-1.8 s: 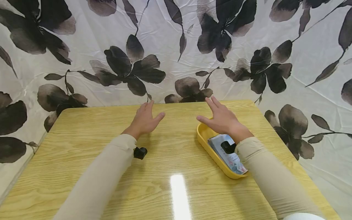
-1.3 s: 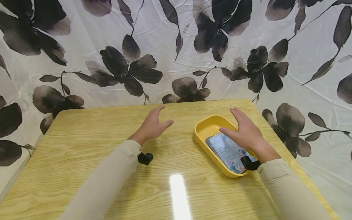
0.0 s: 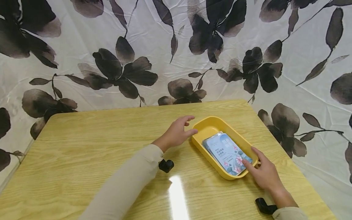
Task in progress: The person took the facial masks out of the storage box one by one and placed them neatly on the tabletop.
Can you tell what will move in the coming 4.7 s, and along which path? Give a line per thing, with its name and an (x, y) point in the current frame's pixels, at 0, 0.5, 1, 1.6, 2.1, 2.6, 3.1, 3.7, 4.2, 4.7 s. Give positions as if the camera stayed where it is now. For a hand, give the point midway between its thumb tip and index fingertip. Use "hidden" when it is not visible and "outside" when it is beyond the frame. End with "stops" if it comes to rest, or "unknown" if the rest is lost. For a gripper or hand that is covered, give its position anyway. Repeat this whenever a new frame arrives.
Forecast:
blue floral facial mask packet: (227, 154) (227, 154) (227, 154) (227, 154) (228, 155) (228, 156) (228, 155) (225, 150) (218, 144) (196, 126)
left hand: (191, 123) (201, 127) (209, 131) (213, 135) (218, 143) (219, 142) (220, 142) (220, 145) (210, 138) (187, 120)

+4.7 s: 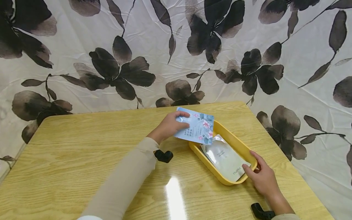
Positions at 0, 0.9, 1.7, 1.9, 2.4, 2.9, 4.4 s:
blue floral facial mask packet: (195, 126) (172, 116) (168, 118) (170, 119) (167, 118) (162, 117) (158, 115)
left hand: (185, 121) (162, 111) (160, 114) (161, 114) (158, 113) (151, 113) (163, 109)

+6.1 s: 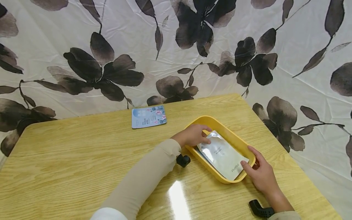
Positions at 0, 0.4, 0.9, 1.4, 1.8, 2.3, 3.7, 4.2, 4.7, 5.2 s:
silver and pale green facial mask packet: (223, 155) (224, 155) (222, 155) (219, 152) (210, 137) (173, 113) (109, 116) (108, 119) (111, 120) (111, 120)
left hand: (206, 136) (208, 138) (212, 139) (208, 139) (195, 126) (156, 107) (95, 112) (95, 115) (98, 116) (98, 117)

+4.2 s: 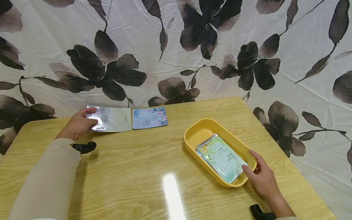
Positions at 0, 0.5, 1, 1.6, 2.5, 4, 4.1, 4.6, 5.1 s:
left hand: (95, 114) (99, 116) (99, 116) (99, 105) (164, 113) (210, 142) (210, 142) (210, 144) (211, 146)

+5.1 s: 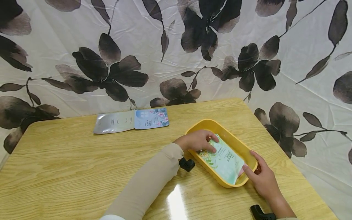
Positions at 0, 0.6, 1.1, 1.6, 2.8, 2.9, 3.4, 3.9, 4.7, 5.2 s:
mint green floral facial mask packet: (222, 159) (220, 155) (209, 137) (192, 124) (157, 123) (157, 125) (157, 131) (156, 135) stops
left hand: (212, 146) (211, 142) (201, 125) (182, 114) (149, 115) (147, 117) (143, 125) (141, 131) (139, 133) (136, 132)

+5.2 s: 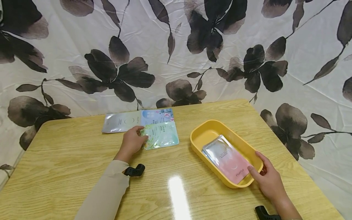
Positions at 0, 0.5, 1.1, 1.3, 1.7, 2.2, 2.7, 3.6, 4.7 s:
pink and silver facial mask packet: (228, 159) (228, 159) (228, 159) (228, 159) (228, 159) (228, 159) (228, 161) (227, 150) (201, 134)
left hand: (142, 131) (161, 122) (204, 131) (210, 134) (216, 138) (214, 143) (215, 143) (214, 140) (189, 125)

